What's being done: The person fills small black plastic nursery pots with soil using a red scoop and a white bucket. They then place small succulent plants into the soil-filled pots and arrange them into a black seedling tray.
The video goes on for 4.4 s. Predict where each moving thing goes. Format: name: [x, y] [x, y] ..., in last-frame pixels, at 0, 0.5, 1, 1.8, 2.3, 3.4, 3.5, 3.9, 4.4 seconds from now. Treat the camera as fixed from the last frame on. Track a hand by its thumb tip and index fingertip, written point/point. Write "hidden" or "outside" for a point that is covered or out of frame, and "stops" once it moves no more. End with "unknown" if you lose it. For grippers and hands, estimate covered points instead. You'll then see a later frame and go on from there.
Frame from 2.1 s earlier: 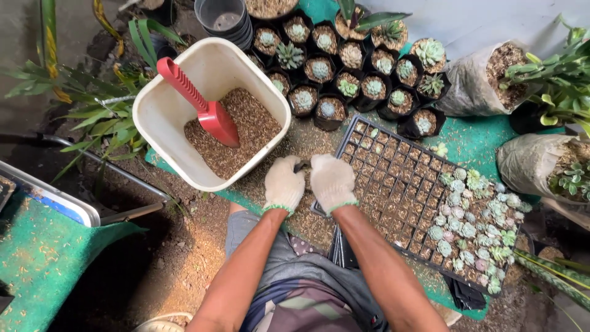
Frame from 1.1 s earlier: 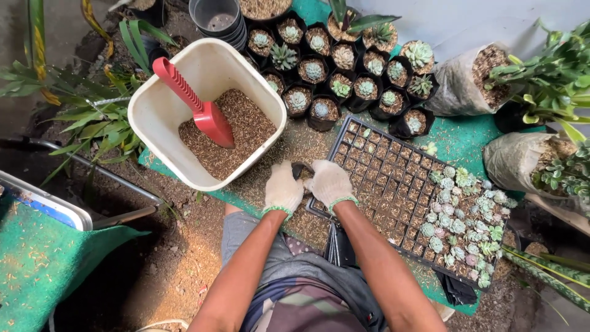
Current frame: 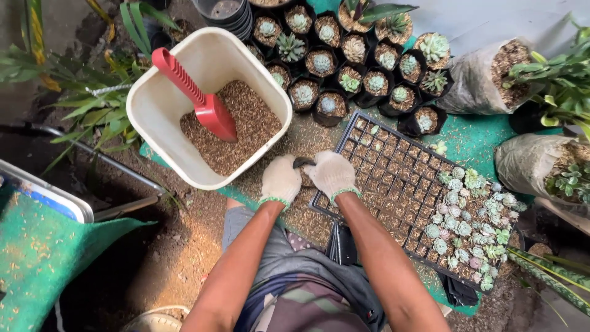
white plastic bucket: [210, 109] [210, 109] [210, 109] [210, 109] [226, 116] [265, 168] [265, 168] [265, 164] [266, 157]
red plastic scoop: [202, 102] [202, 102] [202, 102] [202, 102] [202, 102] [252, 148] [253, 150] [284, 165] [255, 161]
small black nursery pot: [302, 166] [304, 170] [307, 175] [311, 183] stops
left hand: [297, 170]/[297, 170] [302, 176]/[296, 167] [325, 173]/[325, 154] [300, 162]/[299, 165] [164, 116]/[151, 94] [219, 172]/[224, 145] [222, 173]/[228, 147] [212, 166]/[220, 140] [218, 163]/[228, 136]
right hand: [307, 168]/[313, 168] [311, 181]/[318, 175] [325, 159]/[313, 147] [332, 160]/[333, 163] [233, 178]/[249, 167] [231, 167]/[262, 122] [235, 171]/[249, 132] [299, 180]/[314, 178] [276, 182]/[277, 182]

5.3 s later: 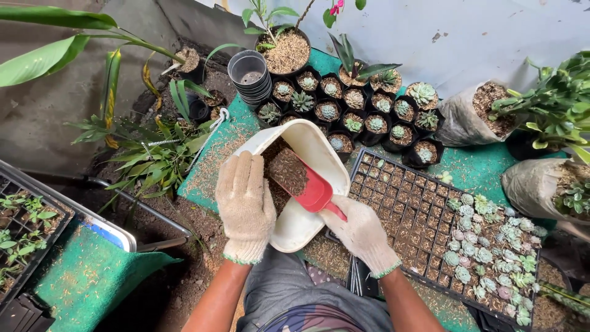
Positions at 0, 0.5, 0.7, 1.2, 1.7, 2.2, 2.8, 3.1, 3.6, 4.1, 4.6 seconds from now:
white plastic bucket: [288, 183] [257, 159] [251, 157] [242, 151] stops
red plastic scoop: [314, 193] [297, 178] [297, 173] [366, 190] [375, 217] [372, 216] [372, 212] [368, 210] [352, 169] [246, 135] [246, 135]
left hand: [263, 175]/[264, 155] [213, 143]/[216, 131] [212, 133]/[217, 127] [312, 162]/[323, 143] [307, 190]/[315, 181] [308, 192]/[318, 180] [307, 190]/[316, 179] [304, 190]/[313, 179] [301, 195]/[310, 186] [319, 197]/[312, 188] [323, 199]/[316, 188]
right hand: [324, 215]/[324, 199] [307, 199]/[307, 185] [300, 195]/[302, 179] [372, 211]/[368, 200] [387, 233]/[384, 225] [379, 229]/[390, 227] [379, 228]/[389, 219] [378, 225]/[386, 214] [355, 200]/[356, 172] [342, 177]/[345, 166] [331, 196]/[336, 189]

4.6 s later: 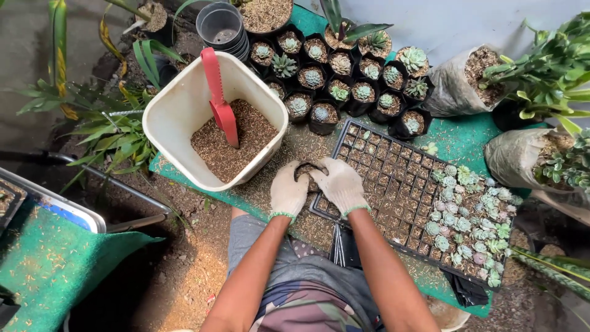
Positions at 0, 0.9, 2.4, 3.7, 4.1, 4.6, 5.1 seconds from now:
small black nursery pot: [310, 175] [301, 174] [299, 171] hidden hidden [334, 187] [334, 187]
left hand: [305, 176]/[298, 164] [300, 178]/[298, 161] [295, 175]/[292, 165] [333, 174]/[332, 156] [357, 183]/[356, 156] [429, 266]/[434, 236] [430, 251]/[430, 220]
right hand: [313, 172]/[319, 165] [309, 172]/[317, 168] [306, 171]/[313, 171] [323, 158]/[307, 152] [368, 184]/[354, 167] [478, 254]/[481, 237] [435, 241]/[436, 223]

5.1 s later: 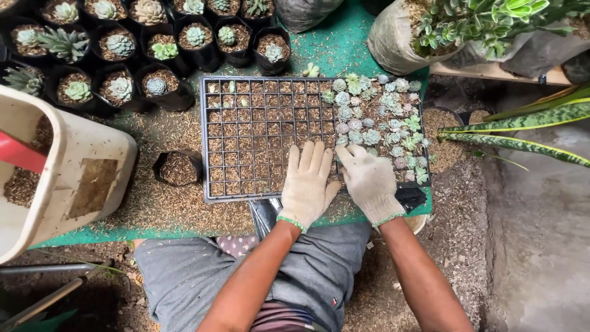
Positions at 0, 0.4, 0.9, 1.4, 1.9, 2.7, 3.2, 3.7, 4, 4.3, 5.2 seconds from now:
small black nursery pot: [178, 169] [178, 169] [178, 169] [178, 169] [178, 169] [185, 170] [190, 167] [192, 166] [193, 166] [194, 166] [187, 166]
small pale green succulent: hidden hidden hidden hidden [322, 156] [198, 166] [203, 164] [208, 162] [209, 161] [210, 160] [198, 164]
left hand: [339, 182]/[328, 149] [340, 181]/[328, 148] [341, 180]/[329, 148] [342, 181]/[331, 149] [293, 189]/[280, 159] [207, 182]/[165, 159] [211, 182]/[172, 157] [210, 181]/[172, 156] [212, 182]/[174, 154] [213, 182]/[175, 154] [187, 175]/[160, 156]
right hand: [344, 168]/[337, 149] [348, 158]/[339, 151] [346, 158]/[344, 146] [348, 164]/[344, 146] [316, 166]/[312, 144] [200, 173]/[187, 158] [210, 168]/[202, 160] [208, 167]/[215, 160] [211, 166]/[213, 160] [211, 165]/[214, 159] [210, 158]/[210, 138]

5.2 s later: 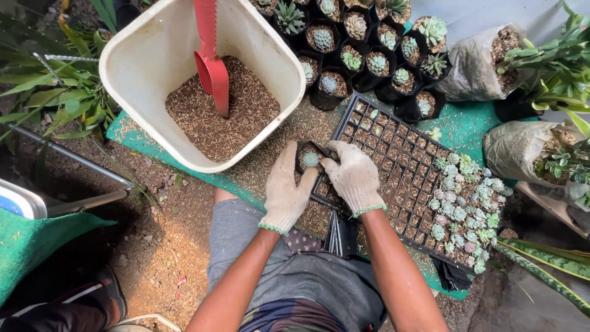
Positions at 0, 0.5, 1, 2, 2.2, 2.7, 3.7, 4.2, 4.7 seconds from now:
left hand: [314, 168]/[294, 139] [312, 157]/[294, 135] [307, 151]/[295, 135] [305, 155]/[296, 135] stops
right hand: [323, 160]/[330, 143] [318, 158]/[324, 148] [316, 155]/[323, 145] [319, 155]/[318, 144] [319, 148]/[321, 142] [316, 145]/[324, 142] [319, 156]/[323, 153] [319, 165]/[326, 154] [308, 140]/[322, 151]

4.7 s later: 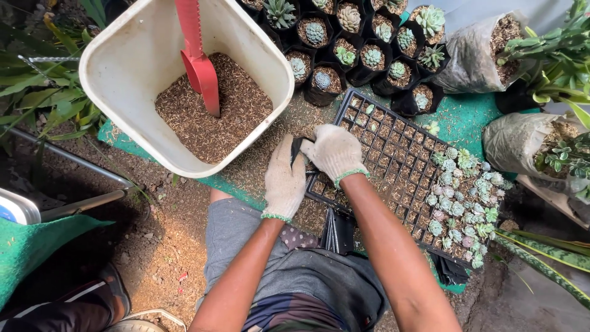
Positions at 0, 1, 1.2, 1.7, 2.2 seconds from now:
left hand: [300, 155]/[291, 135] [292, 144]/[293, 132] [291, 143]/[294, 130] [287, 175]/[280, 133] [294, 174]/[283, 131]
right hand: [304, 140]/[319, 150] [321, 150]/[325, 152] [322, 147]/[322, 145] [318, 174]/[319, 142] [307, 179]/[310, 140]

